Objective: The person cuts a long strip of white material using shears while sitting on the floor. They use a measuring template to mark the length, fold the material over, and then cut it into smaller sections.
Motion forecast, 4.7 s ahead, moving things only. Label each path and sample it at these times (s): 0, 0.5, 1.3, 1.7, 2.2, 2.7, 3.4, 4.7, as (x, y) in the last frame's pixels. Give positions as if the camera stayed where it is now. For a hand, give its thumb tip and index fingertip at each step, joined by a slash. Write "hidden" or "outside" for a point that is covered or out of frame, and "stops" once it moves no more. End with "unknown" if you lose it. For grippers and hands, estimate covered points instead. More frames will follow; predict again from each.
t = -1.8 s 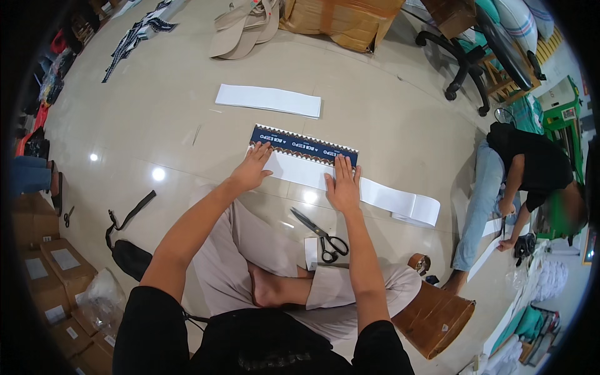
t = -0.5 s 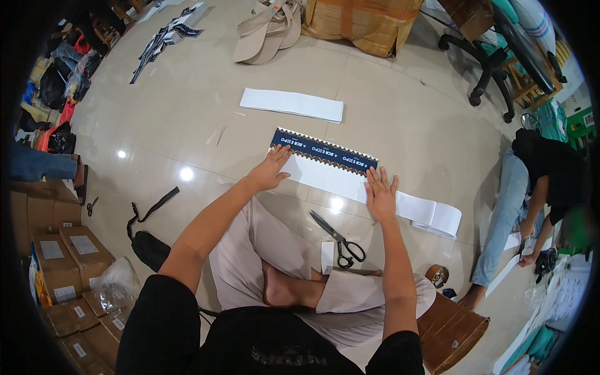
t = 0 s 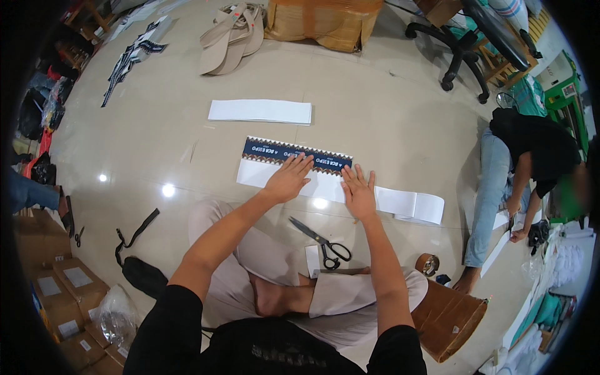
black-handled shears: (322, 242) (322, 242) (326, 234) (319, 236) (344, 243) (343, 228) (344, 228) (343, 221)
left hand: (308, 180)/(311, 162) (309, 180)/(313, 163) (310, 170)/(317, 159) (296, 162)/(303, 150) (309, 177)/(313, 160) stops
right hand: (344, 184)/(344, 171) (355, 182)/(356, 169) (332, 252)/(334, 249) (318, 250)/(320, 260) (341, 246)/(340, 261) (340, 229)/(338, 243) (337, 229)/(337, 243) (335, 221)/(337, 236)

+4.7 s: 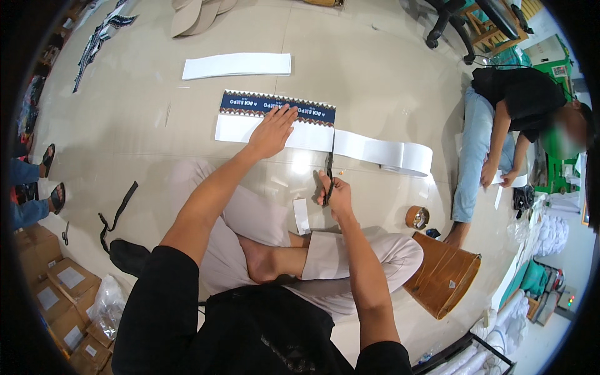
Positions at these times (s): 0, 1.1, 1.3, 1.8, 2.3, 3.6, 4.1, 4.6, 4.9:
black-handled shears: (330, 172) (330, 191) stops
cut white strip: (277, 134) (264, 138) (261, 140) (245, 98) (241, 69) (241, 64) stops
left hand: (291, 130)/(294, 112) (221, 123)/(203, 114) (225, 127)/(208, 115) (191, 94)/(190, 97) (195, 70)/(189, 71) (267, 110)/(269, 102) (326, 172)/(328, 152) (272, 164)/(270, 146) (290, 167)/(290, 147)
right hand: (321, 172)/(324, 188) (341, 201)/(349, 185) (308, 161)/(318, 143) (309, 103)/(313, 102) (297, 66)/(302, 64) (415, 148)/(421, 142) (421, 154)/(427, 147) (413, 150)/(428, 143) (413, 153)/(432, 143)

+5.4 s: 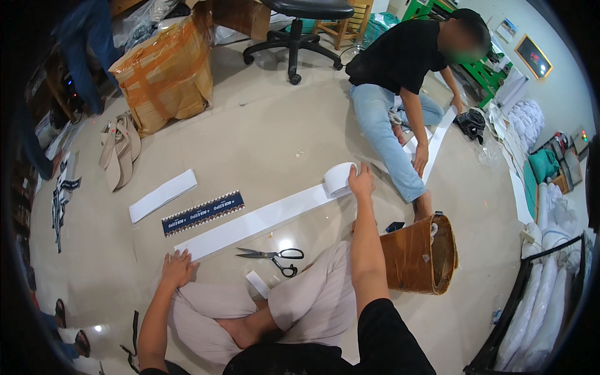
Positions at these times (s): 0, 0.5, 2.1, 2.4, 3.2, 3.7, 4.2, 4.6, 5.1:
left hand: (195, 265)/(189, 256) (163, 260)/(156, 259) (149, 265)/(148, 268) (160, 259)/(158, 263) (177, 254)/(169, 248) (180, 255)/(173, 250) (185, 254)/(176, 249) (187, 254)/(177, 246) (189, 252)/(179, 245)
right hand: (349, 167)/(364, 161) (354, 173)/(369, 165) (270, 230)/(261, 215) (277, 222)/(278, 209) (261, 225)/(264, 211) (263, 225)/(266, 209) (264, 229)/(260, 213) (268, 223)/(267, 208) (260, 224)/(257, 209)

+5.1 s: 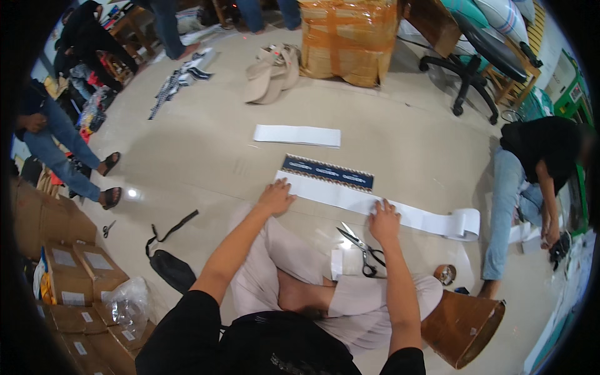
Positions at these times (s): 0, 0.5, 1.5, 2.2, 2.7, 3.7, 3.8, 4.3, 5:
left hand: (293, 197)/(287, 186) (295, 192)/(291, 186) (300, 192)/(293, 176) (297, 195)/(290, 180) (293, 198)/(286, 183) (332, 195)/(331, 179) stops
right hand: (372, 217)/(378, 203) (369, 212)/(372, 193) (374, 214)/(373, 194) (372, 214)/(372, 194) (370, 214)/(369, 196) (371, 215)/(369, 197) (372, 215)/(370, 197) (372, 214)/(369, 196) (381, 270)/(385, 261)

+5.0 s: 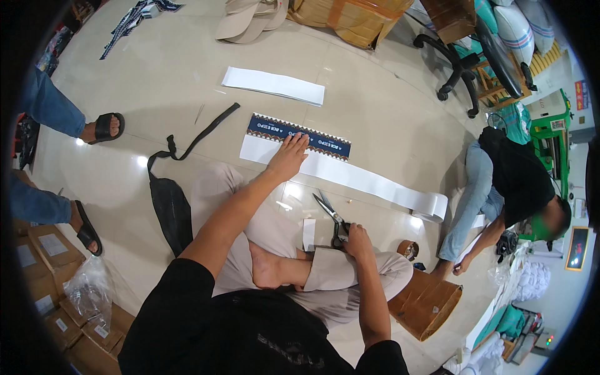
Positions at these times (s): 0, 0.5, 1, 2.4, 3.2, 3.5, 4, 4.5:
black-handled shears: (336, 219) (335, 217) (323, 197) (343, 205) (343, 206) (348, 216) (346, 220) (342, 211)
right hand: (348, 239)/(351, 231) (340, 239)/(346, 230) (326, 212)/(325, 216) (340, 213)/(338, 219) (340, 215)/(338, 222) (346, 225)/(344, 235) (345, 224)/(343, 240) (338, 212)/(337, 228)

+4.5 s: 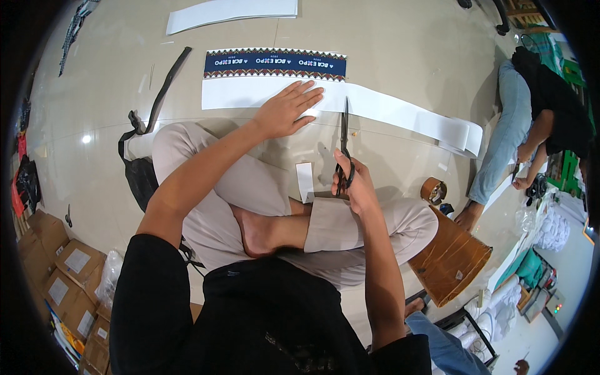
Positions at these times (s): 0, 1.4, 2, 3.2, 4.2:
black-handled shears: (344, 150) (344, 143) (343, 137) (353, 157) (376, 180)
left hand: (312, 118)/(321, 95) (314, 119)/(321, 94) (312, 119)/(322, 94) (307, 122)/(315, 101) (225, 98)/(217, 87)
right hand: (338, 152)/(340, 171) (335, 145)/(341, 164) (334, 139)/(341, 161) (349, 178)/(369, 185) (307, 118)/(323, 94)

